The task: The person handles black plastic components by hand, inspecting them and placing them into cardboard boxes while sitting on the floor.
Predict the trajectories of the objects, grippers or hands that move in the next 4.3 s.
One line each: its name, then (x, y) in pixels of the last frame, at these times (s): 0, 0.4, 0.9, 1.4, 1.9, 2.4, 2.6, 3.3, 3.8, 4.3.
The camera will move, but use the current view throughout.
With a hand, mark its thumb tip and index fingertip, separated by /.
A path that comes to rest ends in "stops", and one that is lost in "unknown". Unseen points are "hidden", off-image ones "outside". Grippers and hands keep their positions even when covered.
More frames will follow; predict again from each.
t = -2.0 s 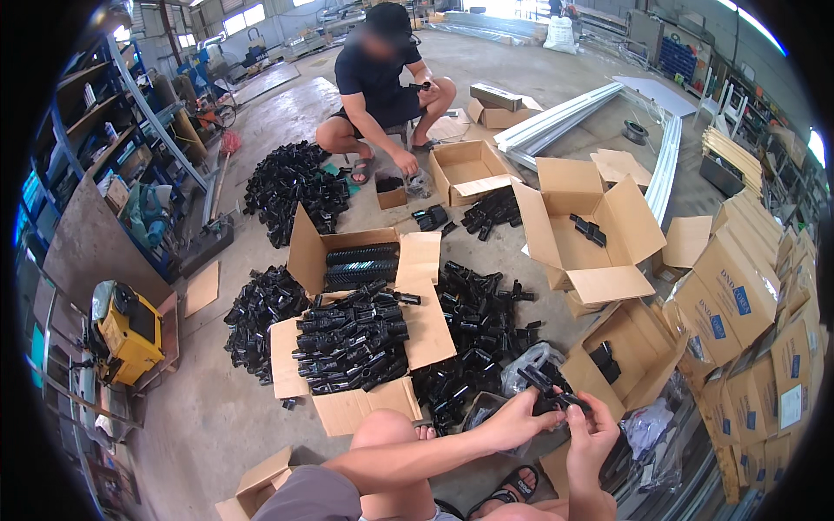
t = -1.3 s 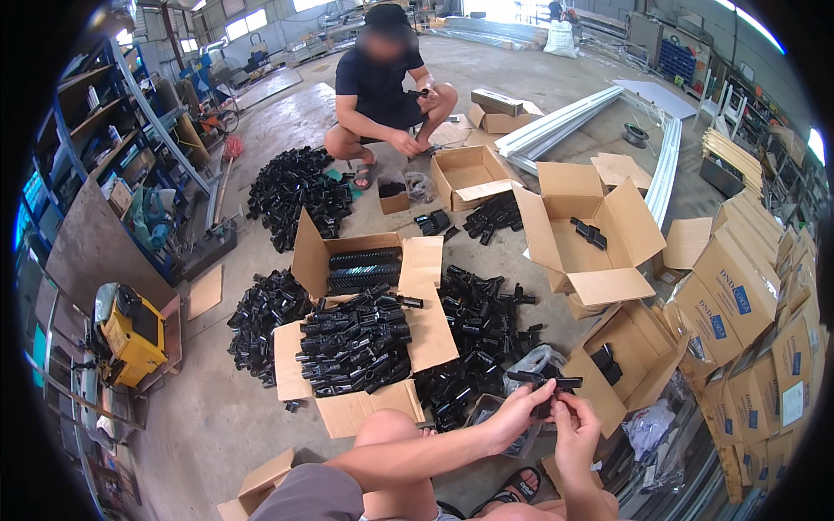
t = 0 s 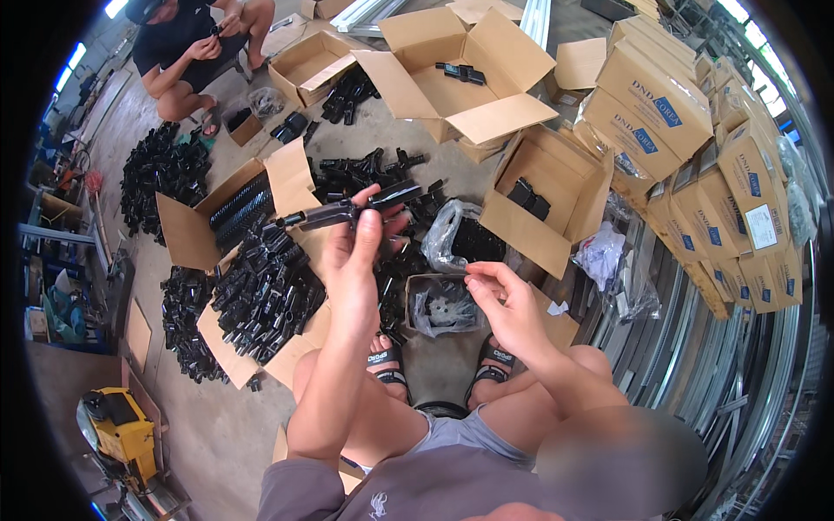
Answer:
black pipe joint assembly: (354, 208) (363, 217) (330, 204) (326, 210) (354, 227) (385, 210) (377, 210) (436, 248) (447, 246) (401, 218)
black joint clamp half: hidden hidden hidden hidden hidden (538, 213) (542, 181) (474, 255) (480, 267) hidden
left hand: (364, 205)/(378, 192) (384, 221)/(370, 196) (305, 203)/(337, 202) (306, 208)/(328, 198) (370, 233)/(355, 216) (398, 224)/(379, 196) (399, 217)/(384, 192) (459, 263)/(448, 213) (464, 267)/(459, 220) (415, 238)/(405, 211)
right hand: (474, 282)/(470, 269) (529, 230)/(524, 221) (512, 231)/(511, 227) (458, 288)/(463, 280) (549, 198)/(549, 196) (548, 202)/(552, 194) (554, 187)/(561, 187) (502, 252)/(478, 234) (495, 256)/(472, 244) (509, 235)/(503, 230)

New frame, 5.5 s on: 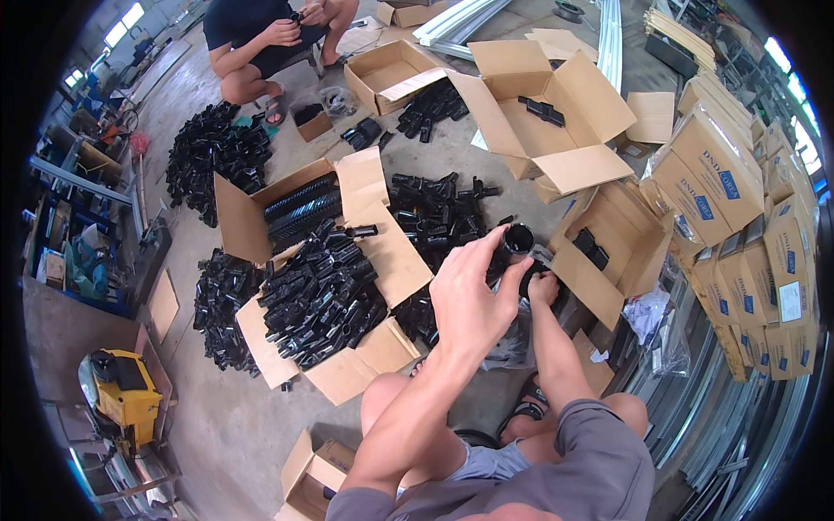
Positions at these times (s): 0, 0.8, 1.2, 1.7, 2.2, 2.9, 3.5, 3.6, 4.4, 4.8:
black pipe joint assembly: (513, 251) (524, 250) (539, 259) (524, 271) (546, 313) (576, 307) (576, 311) (568, 316) (557, 325) (529, 296)
small dark bolt: hidden hidden hidden (528, 296) (576, 323) hidden hidden hidden hidden hidden
left hand: (522, 261)/(502, 230) (522, 265)/(510, 231) (525, 277)/(523, 241) (529, 274)/(518, 243) (554, 339)/(559, 286) (584, 329)/(583, 305) (565, 327)/(569, 292) (577, 338)/(566, 297) (549, 317)/(557, 315) (516, 273)/(529, 276)
right hand: (536, 273)/(542, 275) (517, 287)/(524, 274) (523, 294)/(531, 287) (533, 315)/(544, 306) (593, 334)/(598, 319) (595, 319)/(594, 309) (577, 308)/(582, 317) (582, 307)/(578, 318) (577, 305)/(573, 304) (528, 314)/(529, 314)

